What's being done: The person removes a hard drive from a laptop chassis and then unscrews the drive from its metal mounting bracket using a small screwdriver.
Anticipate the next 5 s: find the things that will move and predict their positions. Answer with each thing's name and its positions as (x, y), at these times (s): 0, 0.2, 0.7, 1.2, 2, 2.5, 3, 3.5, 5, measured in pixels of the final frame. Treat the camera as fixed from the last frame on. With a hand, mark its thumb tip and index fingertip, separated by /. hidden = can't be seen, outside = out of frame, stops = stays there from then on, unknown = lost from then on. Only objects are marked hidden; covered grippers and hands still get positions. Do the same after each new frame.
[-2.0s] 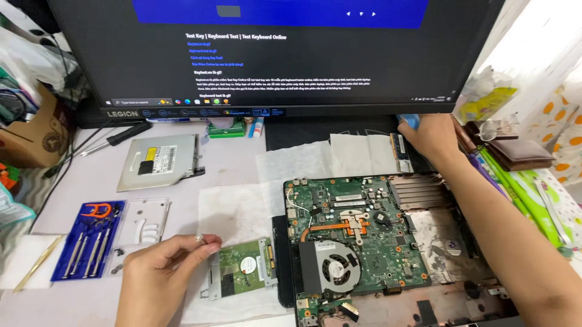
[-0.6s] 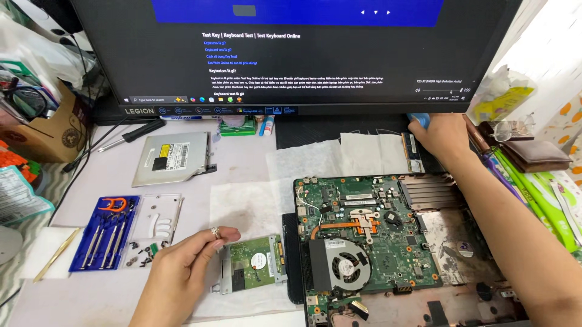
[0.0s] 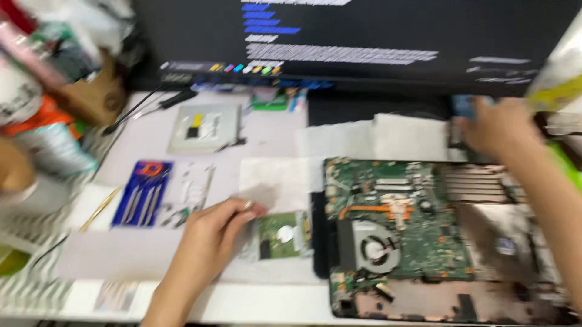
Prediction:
small silver precision screwdriver: (248, 206) (250, 207) (250, 206) hidden hidden hidden hidden (277, 212) (271, 219)
blue computer mouse: (468, 109) (449, 147) stops
left hand: (251, 212)/(259, 214) (250, 213)/(256, 215) (251, 215)/(256, 210) (251, 220)/(248, 218) (274, 267)/(251, 221) (272, 267)/(247, 218) (265, 244)/(252, 208) (253, 226)/(261, 203) (177, 179)/(177, 176)
right hand: (455, 121)/(476, 101) (396, 177)/(395, 163) (298, 243)/(293, 224) (256, 211)/(266, 212) (263, 206)/(272, 214) (262, 202)/(265, 214) (270, 201)/(263, 211) (284, 205)/(286, 207) (270, 226)/(274, 226)

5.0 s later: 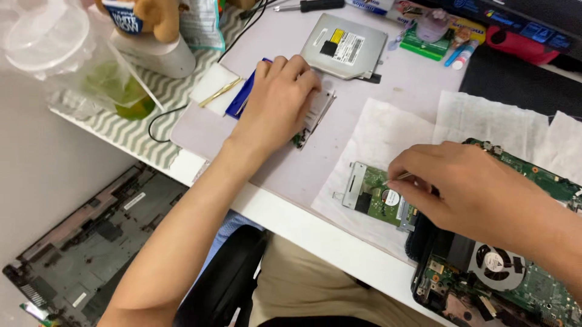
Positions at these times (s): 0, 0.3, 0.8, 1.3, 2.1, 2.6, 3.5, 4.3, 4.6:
left hand: (313, 93)/(315, 91) (341, 183)/(359, 160) (348, 214)/(369, 158) (348, 214)/(367, 158) (344, 214)/(364, 157) (346, 214)/(363, 160) (343, 218)/(363, 166) (353, 197)/(340, 217) (356, 198)/(347, 214)
right hand: (398, 185)/(398, 187) (366, 206)/(376, 204) (366, 202)/(387, 207) (368, 201)/(387, 205) (370, 202)/(385, 207) (353, 190)/(386, 195) (374, 199)/(390, 211) (363, 194)/(379, 218) (357, 194)/(384, 216)

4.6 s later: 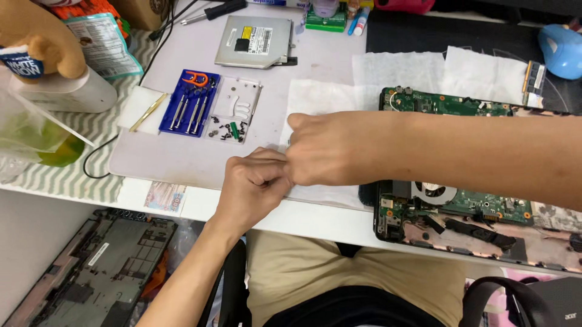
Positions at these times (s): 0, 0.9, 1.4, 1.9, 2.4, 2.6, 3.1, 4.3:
small silver precision screwdriver: hidden hidden hidden (298, 152) (387, 124) (366, 118) (329, 109) (333, 108)
metal drive bracket with pull tab: (299, 163) (299, 163) (299, 163) (299, 163) (299, 163) (299, 163) (299, 163) (260, 129)
left hand: (299, 168)/(295, 184) (299, 180)/(302, 175) (300, 183)/(302, 178) (290, 165)/(288, 163) (235, 88)/(233, 86) (231, 80)/(231, 76) (298, 173)/(300, 118) (245, 142)/(241, 77)
right hand: (295, 162)/(323, 174) (320, 165)/(317, 176) (331, 157)/(330, 174) (314, 149)/(321, 153) (390, 128)/(388, 127) (375, 119)/(372, 119) (335, 112)/(335, 111) (338, 177)/(331, 135)

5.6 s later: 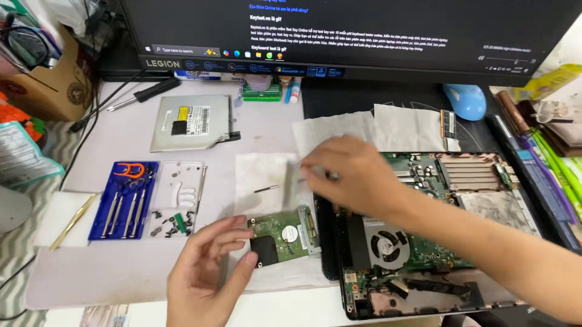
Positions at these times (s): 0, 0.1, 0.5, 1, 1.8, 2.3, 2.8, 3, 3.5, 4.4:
metal drive bracket with pull tab: (295, 184) (310, 163) (320, 131) (308, 139) stops
narrow metal drive bracket: (308, 230) (308, 230) (308, 230) (308, 230) (305, 232) (304, 231) (318, 189) (331, 138) (329, 127) (312, 140)
left hand: (253, 258)/(232, 218) (250, 251)/(240, 225) (260, 252)/(253, 227) (276, 267)/(253, 220) (272, 266)/(252, 214) (280, 270)/(252, 213) (280, 269)/(253, 212) (279, 268)/(252, 214) (279, 263)/(256, 212) (270, 269)/(249, 215)
right hand: (303, 168)/(304, 169) (316, 147)/(321, 148) (330, 119)/(331, 120) (315, 177)/(307, 170) (313, 259)/(302, 228) (315, 258)/(312, 227) (324, 216)/(321, 178) (332, 159)/(334, 127) (330, 147)/(326, 111) (298, 236)/(286, 213)

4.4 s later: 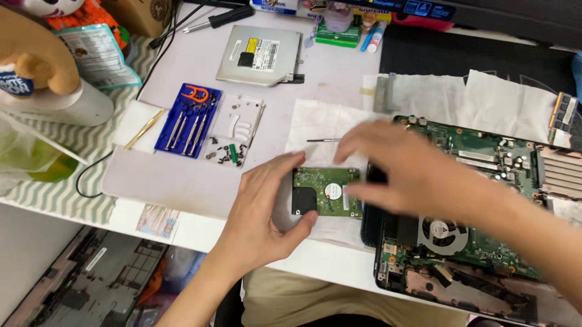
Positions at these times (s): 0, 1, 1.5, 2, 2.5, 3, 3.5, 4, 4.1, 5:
2.5-inch hard drive: (326, 192) (338, 189) (339, 194) (350, 198) (355, 190) (358, 208) (354, 213) (346, 208) (343, 208) (333, 225)
left hand: (313, 215)/(305, 158) (310, 232)/(291, 158) (320, 210)/(314, 196) (315, 220)/(313, 178) (295, 195)/(315, 188) (277, 185)/(307, 176) (291, 203)/(316, 205) (335, 294)/(305, 166) (335, 281)/(304, 167) (326, 286)/(311, 186)
right hand: (348, 192)/(340, 166) (344, 224)/(345, 192) (336, 222)/(355, 205) (343, 234)/(373, 207) (344, 227)/(384, 204) (381, 196)/(322, 192) (375, 187)/(323, 196) (379, 201)/(330, 183) (376, 202)/(328, 184) (347, 282)/(337, 235)

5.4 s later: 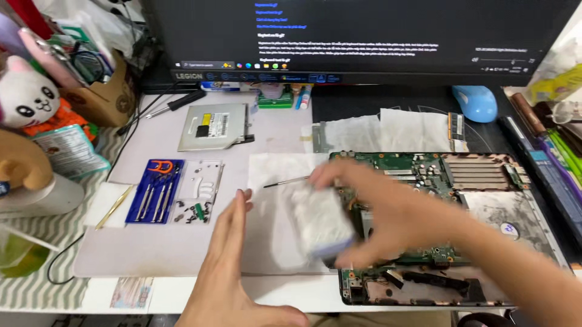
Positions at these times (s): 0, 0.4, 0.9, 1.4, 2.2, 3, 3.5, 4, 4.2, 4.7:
2.5-inch hard drive: (318, 218) (360, 124) (350, 132) (352, 134) stops
small silver precision screwdriver: (289, 181) (289, 181) (289, 181) (289, 181) (285, 183) (290, 180) (285, 177) (343, 183) (364, 216) (429, 317)
left hand: (303, 319)/(235, 189) (270, 244)/(250, 207) (265, 229)/(249, 206) (260, 226)/(255, 214) (264, 239)/(257, 243) (266, 242)/(260, 246) (268, 242)/(261, 246) (286, 262)/(287, 262) (347, 299)/(346, 282) (359, 315)/(352, 282)
right hand: (346, 262)/(319, 190) (367, 147)/(361, 105) (360, 151)/(348, 112) (362, 144)/(355, 114) (300, 186)/(303, 187) (302, 178)/(303, 176) (300, 169)/(302, 166) (352, 177)/(344, 172) (434, 215)/(438, 205) (441, 317)/(452, 325)

